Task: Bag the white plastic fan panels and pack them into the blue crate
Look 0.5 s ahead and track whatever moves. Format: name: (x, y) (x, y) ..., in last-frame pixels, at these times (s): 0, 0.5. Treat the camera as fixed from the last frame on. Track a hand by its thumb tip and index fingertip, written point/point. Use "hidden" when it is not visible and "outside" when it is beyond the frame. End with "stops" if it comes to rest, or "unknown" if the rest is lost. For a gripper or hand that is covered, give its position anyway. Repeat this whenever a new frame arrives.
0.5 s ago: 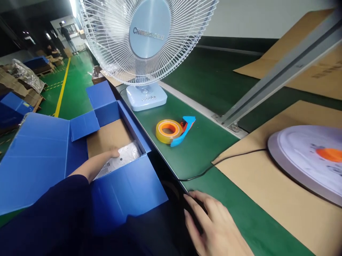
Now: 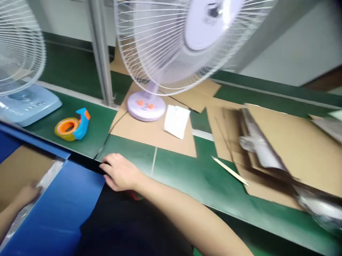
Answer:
right hand: (105, 177)/(101, 169) (112, 172)/(107, 166)

